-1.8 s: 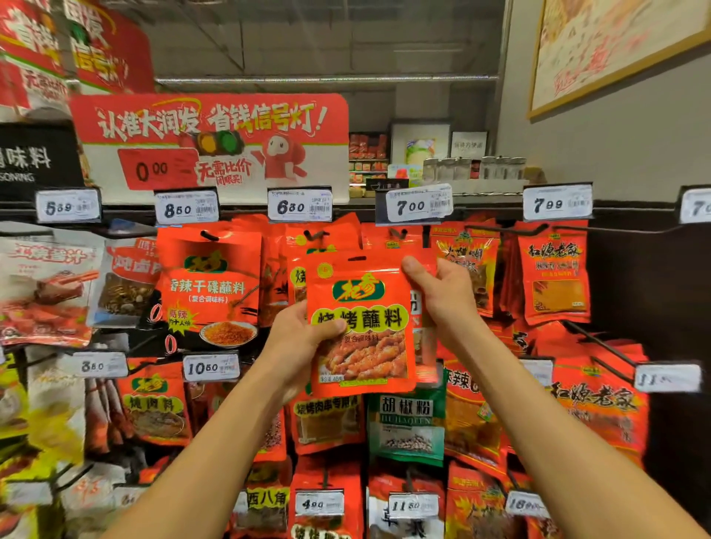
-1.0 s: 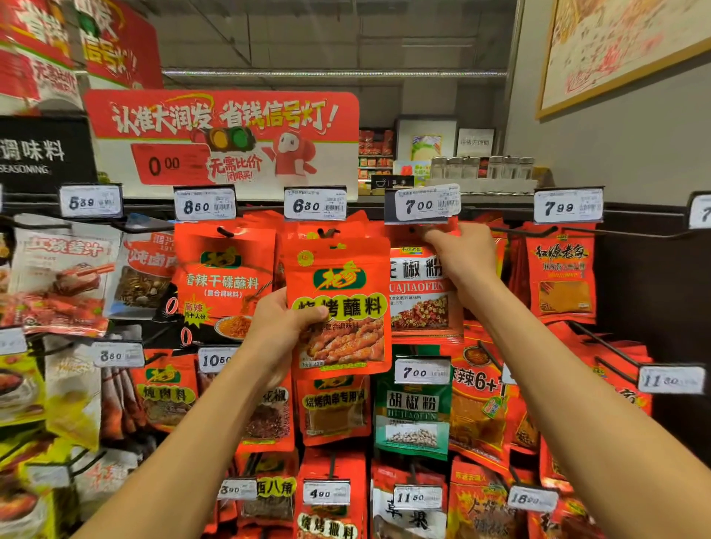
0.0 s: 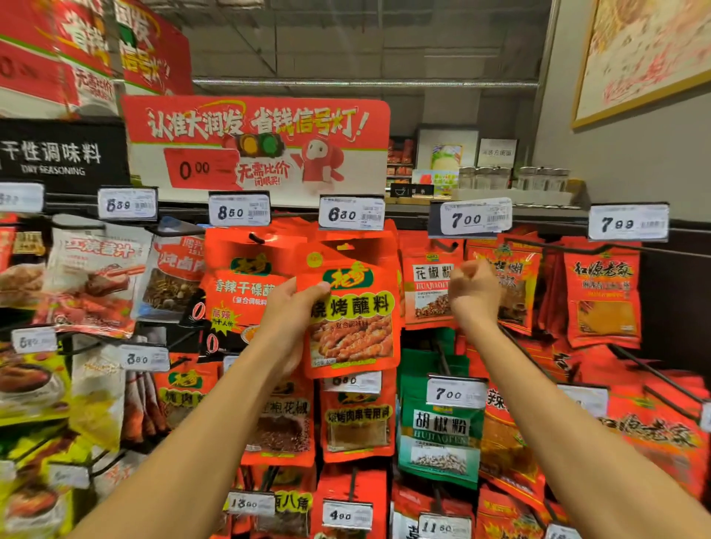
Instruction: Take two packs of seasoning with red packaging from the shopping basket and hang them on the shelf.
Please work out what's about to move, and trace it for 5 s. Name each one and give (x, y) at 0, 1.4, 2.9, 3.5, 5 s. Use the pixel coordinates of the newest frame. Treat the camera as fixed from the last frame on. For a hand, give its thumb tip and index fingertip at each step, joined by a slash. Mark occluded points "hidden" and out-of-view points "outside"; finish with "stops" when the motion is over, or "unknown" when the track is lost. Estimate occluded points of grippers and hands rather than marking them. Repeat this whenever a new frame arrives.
red barbecue seasoning pack: (351, 312) (360, 289) hidden hidden hidden
left hand: (327, 285)/(330, 286) (344, 264)/(341, 272) outside outside outside
right hand: (456, 272)/(454, 272) (385, 239)/(390, 250) outside outside outside

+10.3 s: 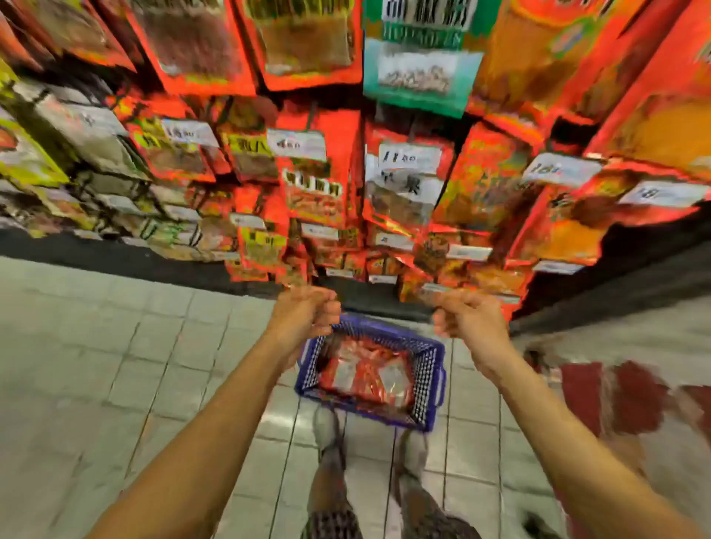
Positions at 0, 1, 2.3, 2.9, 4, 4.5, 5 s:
red Sichuan pepper powder pack: hidden (383, 376) (343, 378) (384, 339) outside outside outside
red Sichuan pepper powder pack: hidden hidden (387, 370) (403, 325) outside outside outside
left hand: (328, 296)/(336, 297) (333, 393)/(336, 396) (342, 369)/(343, 369) (383, 344)/(376, 337) outside unknown
right hand: (439, 302)/(436, 308) (358, 412)/(358, 406) (391, 376)/(391, 378) (387, 336)/(378, 334) unknown

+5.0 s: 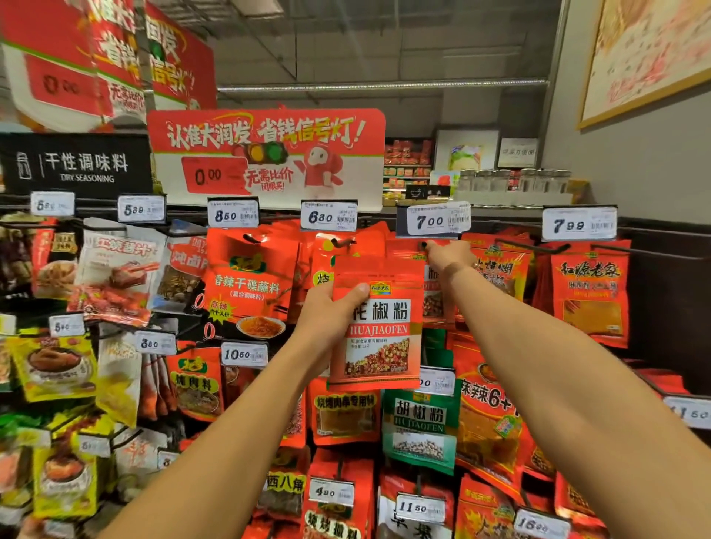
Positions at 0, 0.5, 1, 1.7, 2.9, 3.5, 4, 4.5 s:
red Sichuan pepper powder pack: (378, 322) (422, 302) (420, 296) (416, 284) (420, 320) stops
left hand: (364, 285)/(368, 290) (405, 246)/(395, 258) (407, 243)/(405, 252) (378, 271)/(380, 279) (379, 518)/(392, 521) outside outside outside
right hand: (428, 238)/(442, 250) (467, 243)/(444, 255) (448, 241)/(446, 256) (421, 242)/(427, 254) outside outside outside outside

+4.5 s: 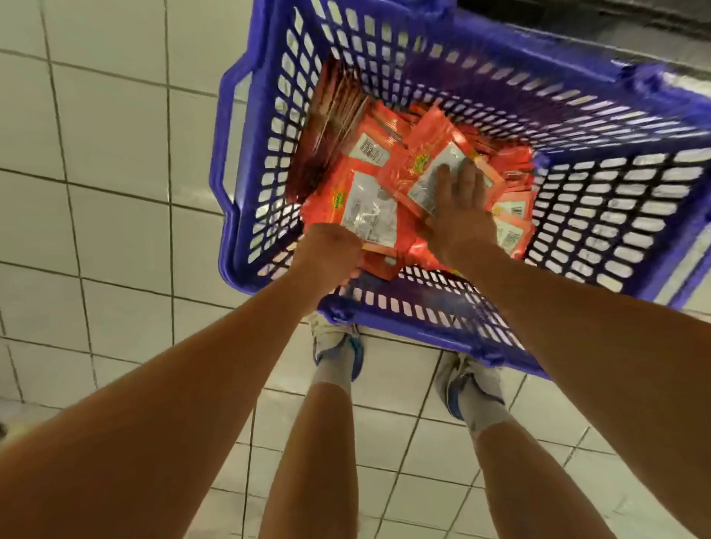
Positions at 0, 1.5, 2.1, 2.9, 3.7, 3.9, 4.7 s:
red Sichuan pepper powder pack: (437, 170) (432, 229) hidden hidden hidden hidden hidden
red Sichuan pepper powder pack: (505, 236) (547, 221) hidden hidden hidden hidden hidden
left hand: (356, 245)/(365, 252) (418, 212)/(410, 198) unknown
right hand: (421, 226)/(448, 169) (563, 209)/(527, 189) unknown

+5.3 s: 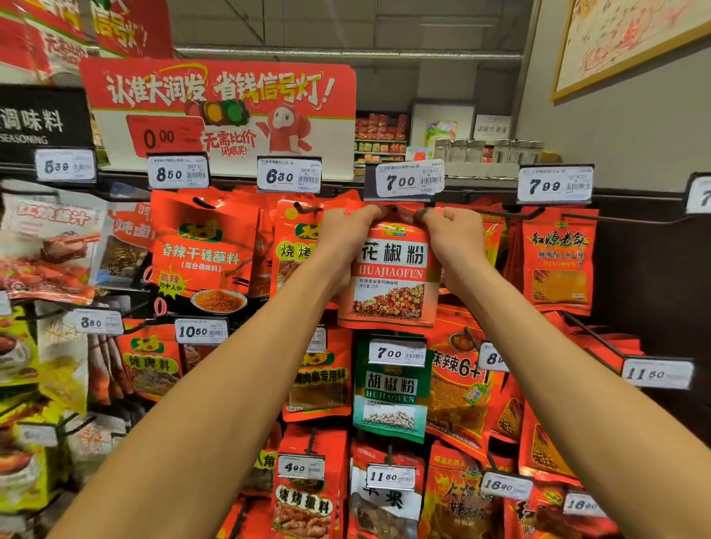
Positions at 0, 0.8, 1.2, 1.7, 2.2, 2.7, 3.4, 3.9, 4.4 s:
red Sichuan pepper powder pack: (391, 270) (392, 252) (387, 247) stops
left hand: (387, 212)/(380, 218) (371, 221)/(363, 229) (367, 234)/(365, 231) (322, 407)/(333, 414) outside outside outside outside outside
right hand: (414, 211)/(418, 229) (404, 207)/(417, 210) (440, 237)/(428, 240) (445, 425)/(437, 431) outside outside outside outside outside

